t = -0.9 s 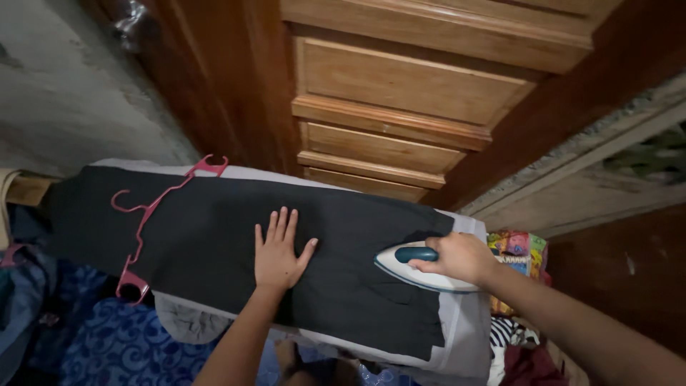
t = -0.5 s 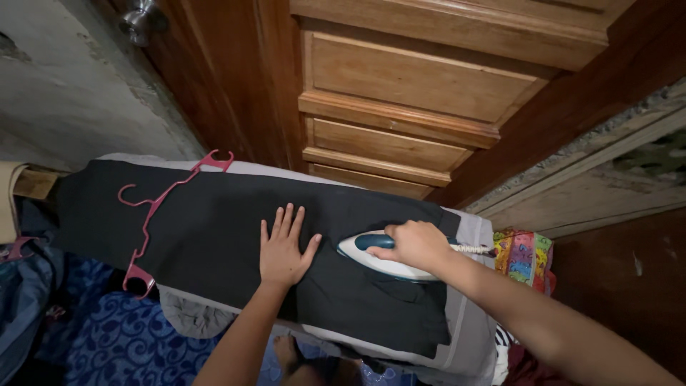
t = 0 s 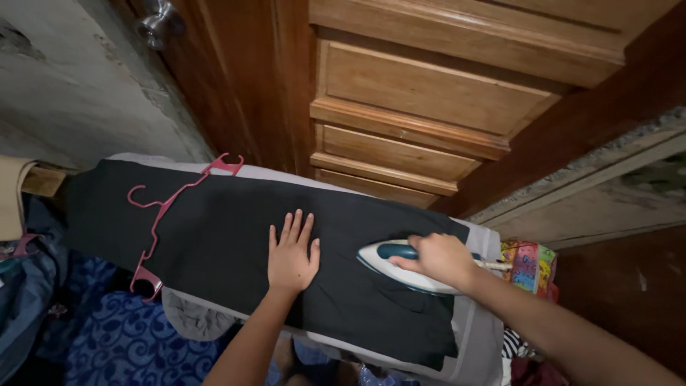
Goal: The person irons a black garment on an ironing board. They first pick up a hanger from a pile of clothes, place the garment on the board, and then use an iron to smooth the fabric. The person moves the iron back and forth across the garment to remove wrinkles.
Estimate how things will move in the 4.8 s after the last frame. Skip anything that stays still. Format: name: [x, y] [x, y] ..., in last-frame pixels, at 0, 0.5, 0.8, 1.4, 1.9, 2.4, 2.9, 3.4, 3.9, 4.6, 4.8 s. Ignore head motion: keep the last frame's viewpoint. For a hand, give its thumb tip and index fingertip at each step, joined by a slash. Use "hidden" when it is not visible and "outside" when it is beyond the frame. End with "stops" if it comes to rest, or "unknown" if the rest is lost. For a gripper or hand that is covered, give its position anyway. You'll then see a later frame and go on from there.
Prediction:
white and teal clothes iron: [409, 267] [397, 258] [453, 273] [391, 249] [450, 260] [448, 250] [427, 238] [487, 263] [413, 261] [346, 249] [375, 253]
left hand: [315, 241]/[308, 215] [314, 241]/[308, 214] [314, 242]/[307, 215] [316, 243]/[310, 216] [315, 244]/[308, 217] [317, 244]/[309, 216] [317, 243]/[310, 216] [317, 241]/[308, 214] [253, 239]/[243, 215] [248, 241]/[231, 217] [247, 241]/[229, 218]
right hand: [392, 264]/[414, 252] [372, 251]/[393, 240] [439, 263]/[464, 263] [370, 240]/[396, 236] [432, 246]/[457, 246] [431, 236]/[455, 236] [406, 220]/[430, 220] [471, 255]/[488, 248] [395, 261]/[414, 247] [328, 249]/[352, 239] [360, 253]/[382, 244]

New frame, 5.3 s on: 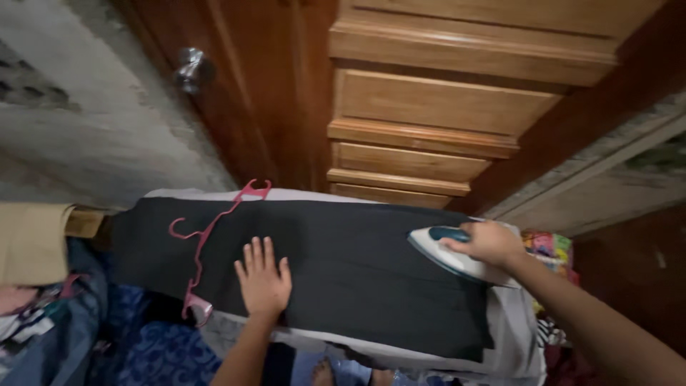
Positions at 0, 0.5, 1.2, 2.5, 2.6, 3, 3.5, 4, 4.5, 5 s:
white and teal clothes iron: [456, 253] [537, 250] [516, 254] [397, 252] [402, 253] [361, 253] [379, 260] [376, 254] [382, 229] [437, 215]
left hand: [283, 259]/[263, 237] [463, 308]/[471, 286] [465, 317]/[474, 289] [292, 249]/[280, 227] [292, 249]/[281, 227] [287, 244]/[286, 226] [289, 245]/[284, 227] [287, 244]/[282, 224] [286, 245]/[278, 224] [330, 229]/[321, 205]
right hand: [444, 245]/[467, 242] [540, 228]/[552, 239] [508, 233]/[520, 240] [379, 250]/[399, 244] [386, 251]/[406, 243] [344, 256]/[362, 241] [362, 258]/[386, 253] [359, 249]/[383, 246] [361, 215]/[387, 213] [426, 194]/[449, 205]

